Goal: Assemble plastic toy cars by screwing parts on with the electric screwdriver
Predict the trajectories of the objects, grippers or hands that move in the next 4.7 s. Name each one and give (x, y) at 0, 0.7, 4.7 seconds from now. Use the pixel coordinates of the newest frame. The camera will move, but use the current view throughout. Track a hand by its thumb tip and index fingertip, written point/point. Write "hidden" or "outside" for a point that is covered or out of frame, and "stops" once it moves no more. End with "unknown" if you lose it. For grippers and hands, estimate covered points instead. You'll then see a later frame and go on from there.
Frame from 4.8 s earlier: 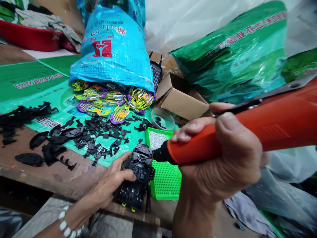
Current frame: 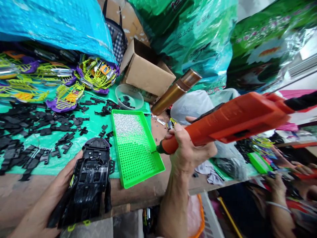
red electric screwdriver: (225, 124) (206, 125) hidden
purple, lime and black toy car: hidden (95, 180) (84, 164)
right hand: (177, 124)/(187, 120) (213, 89)/(216, 80) unknown

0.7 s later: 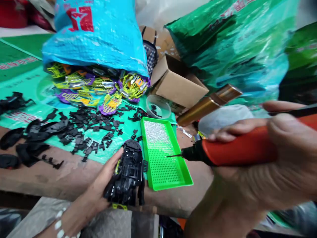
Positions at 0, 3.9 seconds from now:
purple, lime and black toy car: (127, 175) (122, 159)
left hand: (124, 153)/(129, 152) (114, 145)/(122, 149)

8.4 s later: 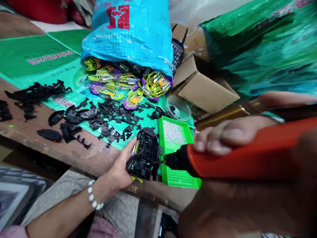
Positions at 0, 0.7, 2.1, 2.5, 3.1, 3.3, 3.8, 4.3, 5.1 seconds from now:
red electric screwdriver: hidden (241, 150) hidden (251, 145) (276, 128) (281, 125) (250, 55) stops
purple, lime and black toy car: (144, 155) (145, 155) hidden (144, 154) (141, 149) (120, 136) (100, 126) (97, 125) (94, 123)

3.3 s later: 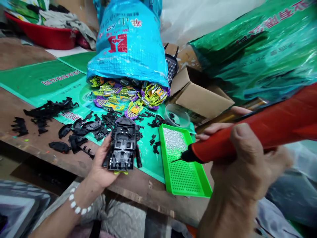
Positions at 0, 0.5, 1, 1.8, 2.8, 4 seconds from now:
red electric screwdriver: (258, 131) (223, 76) stops
purple, lime and black toy car: (123, 145) (104, 136) (102, 136) (99, 134) hidden hidden
left hand: (115, 134)/(129, 133) (91, 132)/(106, 127) (89, 129)/(103, 124) (84, 128)/(100, 125) unknown
right hand: (231, 124)/(236, 109) (143, 148)/(143, 143) (134, 147)/(131, 145) (118, 148)/(114, 150) (120, 160)/(124, 171) (205, 112)/(247, 96)

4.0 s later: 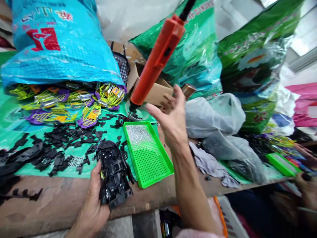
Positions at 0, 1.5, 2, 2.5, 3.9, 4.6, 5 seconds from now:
red electric screwdriver: (156, 61) (209, 119) (210, 117) (208, 117) (181, 157) (170, 177) (189, 167)
purple, lime and black toy car: hidden (121, 173) (123, 173) hidden (127, 166) (126, 167) (120, 167)
black plastic bumper piece: hidden (126, 200) (127, 199) hidden (133, 188) (129, 191) (122, 195)
right hand: (145, 106)/(171, 86) (176, 126)/(182, 121) (177, 125)/(183, 120) (173, 127)/(181, 122) (165, 151)/(168, 130) (147, 179)/(156, 149) (162, 174)/(161, 129)

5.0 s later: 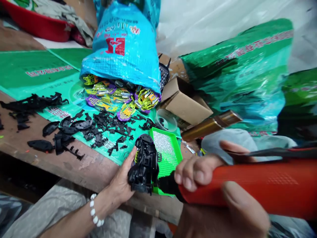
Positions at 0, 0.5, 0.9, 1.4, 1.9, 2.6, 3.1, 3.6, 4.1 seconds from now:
red electric screwdriver: (258, 187) (253, 146) (228, 97) stops
purple, lime and black toy car: (144, 164) (131, 169) (107, 150) (115, 142) (13, 122) outside (7, 129) (116, 159) (117, 159)
black plastic bumper piece: (142, 188) (122, 196) (102, 175) hidden hidden hidden hidden hidden hidden
small black plastic part: hidden hidden hidden hidden hidden hidden (82, 128) (139, 173) (140, 170)
left hand: (137, 152)/(145, 150) (126, 152)/(138, 162) (95, 134)/(108, 133) (86, 138)/(95, 123) (5, 114)/(16, 113) outside outside (115, 152)/(114, 148) (119, 152)/(115, 148)
right hand: (228, 181)/(231, 146) (200, 149)/(206, 131) (155, 144)/(182, 135) (115, 162)/(117, 153) unknown

